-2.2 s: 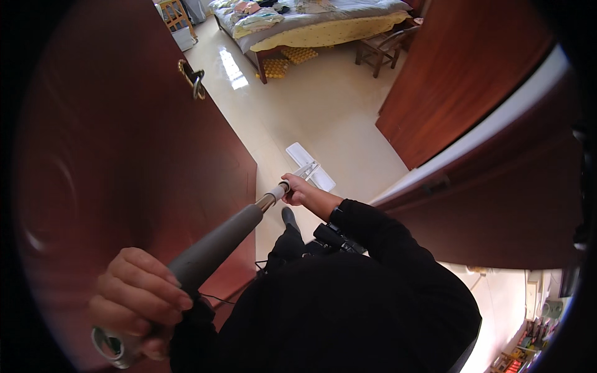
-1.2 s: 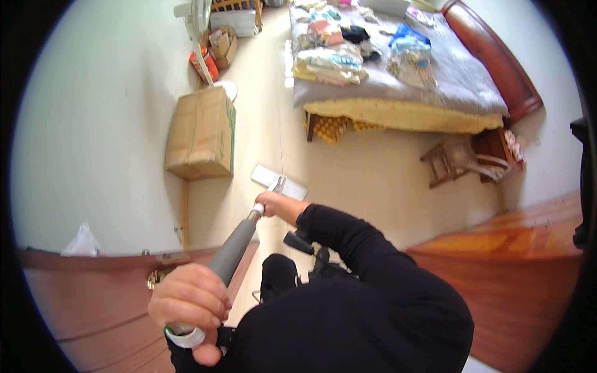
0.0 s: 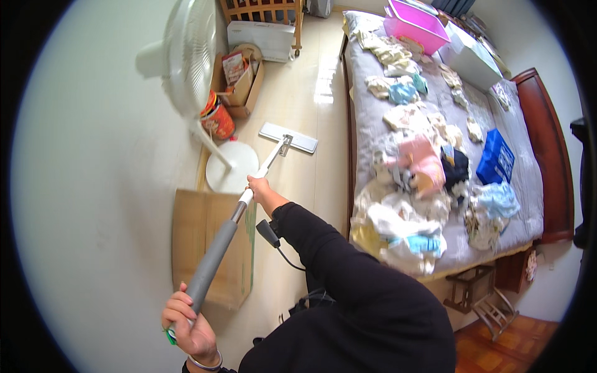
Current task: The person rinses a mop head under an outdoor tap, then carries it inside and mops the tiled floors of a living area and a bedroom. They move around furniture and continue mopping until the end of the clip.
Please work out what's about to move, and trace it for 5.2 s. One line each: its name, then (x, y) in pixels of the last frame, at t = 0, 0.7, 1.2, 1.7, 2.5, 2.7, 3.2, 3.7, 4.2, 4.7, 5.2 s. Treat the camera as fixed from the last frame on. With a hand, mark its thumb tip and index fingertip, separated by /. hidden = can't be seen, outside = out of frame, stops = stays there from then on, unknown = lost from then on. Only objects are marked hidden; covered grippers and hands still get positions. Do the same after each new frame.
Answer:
flat mop with grey grip: (246, 196) (309, 80) (281, 100) (266, 301) outside outside outside outside outside (450, 368) (428, 371)
left hand: (186, 320)/(189, 321) (296, 115)/(295, 104) (156, 100)/(159, 125) outside unknown
right hand: (248, 174)/(250, 179) (304, 87)/(304, 89) (279, 114)/(277, 117) (271, 258)/(276, 258) outside outside outside outside outside (437, 338)/(433, 338) (426, 350)/(421, 350)

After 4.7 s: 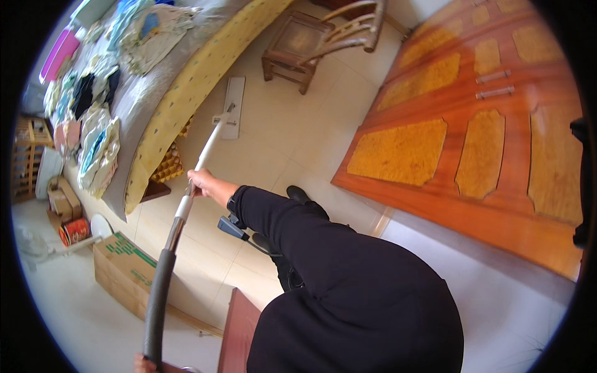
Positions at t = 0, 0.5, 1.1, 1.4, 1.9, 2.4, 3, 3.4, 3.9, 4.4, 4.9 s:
flat mop with grey grip: (185, 207) (219, 221) (317, 115) (345, 82) (331, 84) (265, 133) (140, 229) (137, 232) (246, 312) (225, 287) (269, 273)
left hand: outside (122, 324)/(128, 316) (287, 193)/(282, 178) (335, 119)/(327, 113) (311, 118)/(305, 102) (168, 207)/(173, 179) unknown
right hand: (189, 176)/(191, 180) (235, 187)/(238, 189) (314, 104)/(326, 105) (345, 70)/(353, 72) (341, 69)/(347, 74) (273, 122)/(277, 130) (178, 202)/(177, 202) (166, 194)/(163, 196) (260, 275)/(258, 275) (250, 236)/(245, 233) (289, 235)/(285, 236)

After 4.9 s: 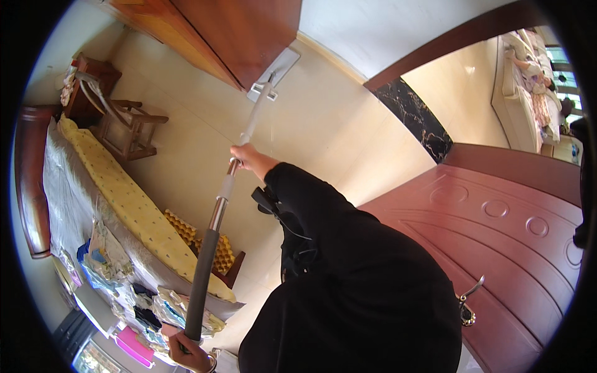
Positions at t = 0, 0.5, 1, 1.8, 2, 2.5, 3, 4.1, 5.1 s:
flat mop with grey grip: (226, 186) (236, 186) (274, 201) (285, 208) (284, 214) (186, 274) (206, 299) (299, 224) (308, 219)
left hand: (178, 336)/(187, 339) (178, 339)/(184, 340) (160, 343)/(166, 346) (161, 371)/(162, 367) (145, 333)/(148, 330) outside outside (179, 361)/(184, 358) (148, 357)/(135, 355)
right hand: (232, 151)/(233, 154) (239, 148)/(240, 153) (281, 161)/(281, 164) (287, 164)/(286, 168) (295, 170)/(294, 173) (186, 226)/(186, 226) (219, 254)/(219, 257) (306, 187)/(303, 191) (313, 181)/(306, 182)

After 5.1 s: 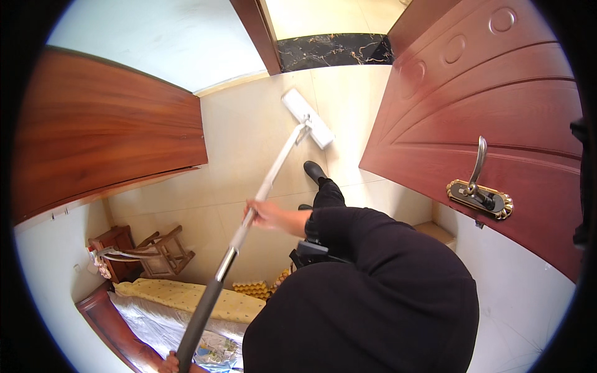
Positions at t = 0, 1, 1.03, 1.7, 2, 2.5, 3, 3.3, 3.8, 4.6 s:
flat mop with grey grip: (240, 236) (270, 74) (270, 67) (238, 41) (191, 110) (268, 191) (199, 107) (269, 28) outside outside
left hand: (167, 363)/(166, 368) (220, 181)/(207, 182) (220, 162)/(207, 164) (93, 83)/(95, 85) unknown
right hand: (247, 199)/(247, 204) (276, 72)/(278, 74) (276, 65)/(277, 67) (255, 50)/(251, 53) (226, 104)/(220, 104) (297, 188)/(292, 188) (249, 107)/(244, 109) (289, 46)/(286, 51) outside outside

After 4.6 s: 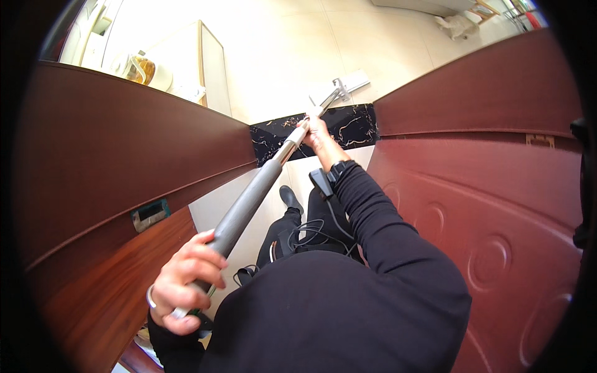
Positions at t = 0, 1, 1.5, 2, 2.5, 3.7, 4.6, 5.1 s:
flat mop with grey grip: (296, 137) (251, 74) (225, 95) (214, 73) outside outside (215, 49) (311, 2)
left hand: (200, 324)/(203, 305) (119, 281)/(148, 281) unknown
right hand: (308, 111)/(305, 115) (254, 87)/(254, 90) (237, 116)/(238, 118) (230, 81)/(230, 83) (233, 20)/(233, 23) outside (235, 32)/(234, 35) (315, 26)/(314, 30)

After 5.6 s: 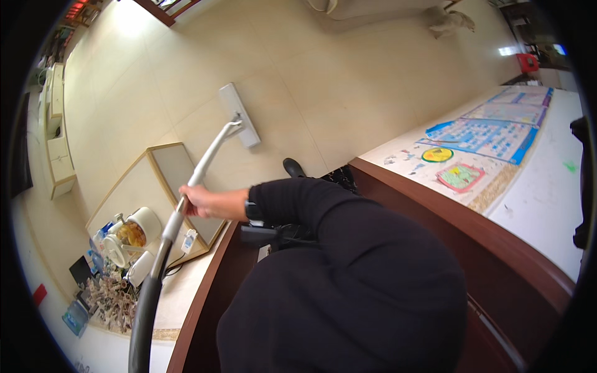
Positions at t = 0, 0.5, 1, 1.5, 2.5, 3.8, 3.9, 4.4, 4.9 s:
flat mop with grey grip: (173, 226) (174, 138) (88, 109) hidden hidden hidden hidden hidden hidden
right hand: (180, 188)/(182, 193) (217, 120)/(219, 123) (155, 73)/(153, 80) (71, 70)/(72, 69) (52, 56)/(52, 55) unknown

